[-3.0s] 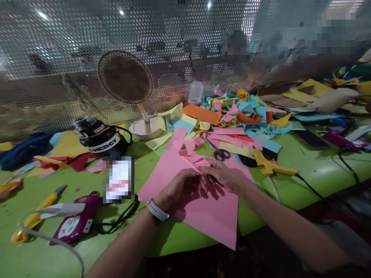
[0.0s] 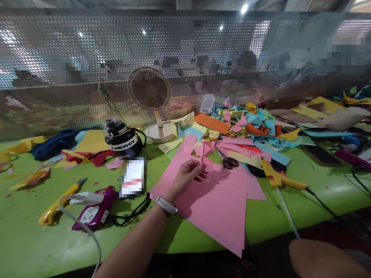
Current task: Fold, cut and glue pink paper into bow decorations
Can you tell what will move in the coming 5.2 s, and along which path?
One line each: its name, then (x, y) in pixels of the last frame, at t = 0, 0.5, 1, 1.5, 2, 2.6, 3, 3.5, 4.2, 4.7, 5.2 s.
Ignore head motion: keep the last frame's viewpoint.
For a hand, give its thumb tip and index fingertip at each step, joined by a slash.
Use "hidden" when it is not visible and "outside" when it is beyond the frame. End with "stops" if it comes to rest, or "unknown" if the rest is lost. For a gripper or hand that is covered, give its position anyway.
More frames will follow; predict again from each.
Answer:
small folded pink paper bow piece: (202, 154) (203, 155) (206, 155) (207, 161) (199, 160) (200, 161) (198, 169) (200, 162) (201, 166) (198, 172) (195, 172)
left hand: (207, 165)/(203, 169) (208, 166)/(204, 170) (207, 167)/(205, 168) (200, 168)/(203, 163) (193, 166)/(190, 163) (187, 169)/(184, 172) (190, 167)/(187, 169) (191, 165)/(190, 156) (195, 175)/(199, 176) (195, 176)/(197, 179) (194, 175)/(195, 179)

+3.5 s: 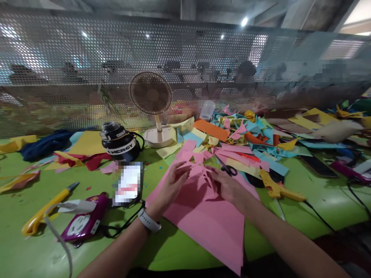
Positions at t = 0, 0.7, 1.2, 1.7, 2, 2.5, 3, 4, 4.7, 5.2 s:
small folded pink paper bow piece: (198, 170) (199, 174) (196, 180) (193, 180) (187, 180) (183, 176) (190, 174) (184, 180) (187, 184) (186, 185)
yellow hot glue gun: (274, 187) (274, 187) (274, 187) (274, 187) (273, 186) (271, 185) (281, 185) (208, 180) (210, 184) (210, 187)
left hand: (190, 173)/(188, 164) (194, 183)/(197, 184) (193, 184)/(195, 187) (192, 183)/(192, 187) (184, 182)/(181, 174) (174, 188)/(175, 186) (179, 180)/(179, 179) (177, 172)/(179, 177) (182, 169)/(181, 176) (186, 167)/(180, 176)
right hand: (208, 173)/(206, 167) (209, 181)/(204, 165) (201, 184)/(197, 182) (209, 173)/(205, 173) (235, 183)/(228, 175) (280, 194)/(272, 182) (282, 196)/(280, 185) (197, 190)/(203, 192) stops

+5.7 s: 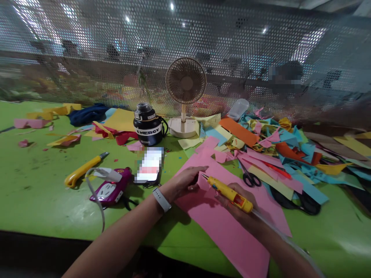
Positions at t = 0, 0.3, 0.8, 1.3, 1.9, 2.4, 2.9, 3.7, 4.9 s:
small folded pink paper bow piece: (206, 184) (206, 185) (206, 185) (206, 186) (205, 186) (207, 185) (208, 185) (209, 184) (213, 198)
yellow hot glue gun: (232, 195) (231, 196) (229, 198) (227, 200) (226, 201) (232, 200) (235, 202) (306, 220) hidden
left hand: (209, 168)/(205, 173) (209, 168)/(204, 174) (208, 168)/(203, 177) (208, 169)/(199, 181) (209, 170)/(203, 179) (208, 170)/(208, 175) unknown
right hand: (219, 197)/(223, 198) (219, 198)/(223, 197) (221, 200)/(223, 198) (227, 199)/(224, 198) (229, 199)/(223, 200) (228, 198)/(225, 196) (234, 197)/(229, 195) (301, 228)/(302, 210) (218, 152)/(220, 155)

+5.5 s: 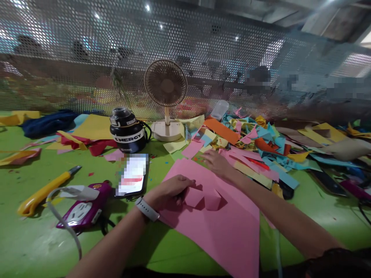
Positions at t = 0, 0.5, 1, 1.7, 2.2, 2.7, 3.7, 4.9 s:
small folded pink paper bow piece: (203, 198) (204, 198) (203, 195) (203, 197) (203, 197) (203, 196) (204, 196) (196, 182)
yellow hot glue gun: (277, 190) (277, 190) (277, 190) (277, 190) (286, 208) (255, 169) (209, 155) (215, 170)
left hand: (197, 182)/(196, 198) (197, 182)/(200, 194) (196, 178)/(200, 189) (200, 179)/(198, 194) (199, 179)/(197, 192) (200, 177)/(195, 193) (200, 178)/(201, 189) (189, 167)/(188, 177)
right hand: (204, 159)/(199, 157) (190, 165)/(192, 158) (205, 152)/(200, 152) (270, 184)/(264, 184) (301, 221)/(291, 204) (242, 174)/(246, 179) (205, 161)/(210, 163) (217, 179)/(220, 186)

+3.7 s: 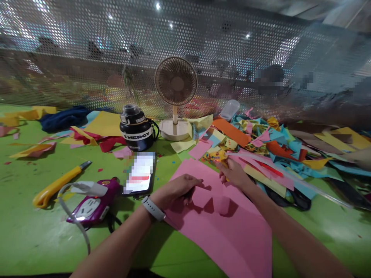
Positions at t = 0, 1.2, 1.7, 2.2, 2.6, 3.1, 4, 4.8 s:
small folded pink paper bow piece: (212, 200) (204, 185) (204, 185) (205, 186) (205, 187) (209, 191) (208, 187) (212, 181)
yellow hot glue gun: (218, 157) (227, 174) (224, 176) (225, 177) (225, 177) (241, 163) (236, 164) (237, 162)
left hand: (208, 181)/(208, 193) (196, 168)/(195, 179) (199, 167)/(194, 179) (199, 168)/(193, 180) (200, 168)/(195, 180) (206, 172)/(199, 184) (202, 166)/(200, 176) (204, 170)/(196, 162)
right hand: (214, 163)/(218, 165) (229, 184)/(230, 192) (224, 185)/(226, 194) (224, 186)/(228, 195) (225, 185)/(228, 193) (224, 176)/(228, 178) (222, 180)/(229, 177) (221, 179)/(229, 176)

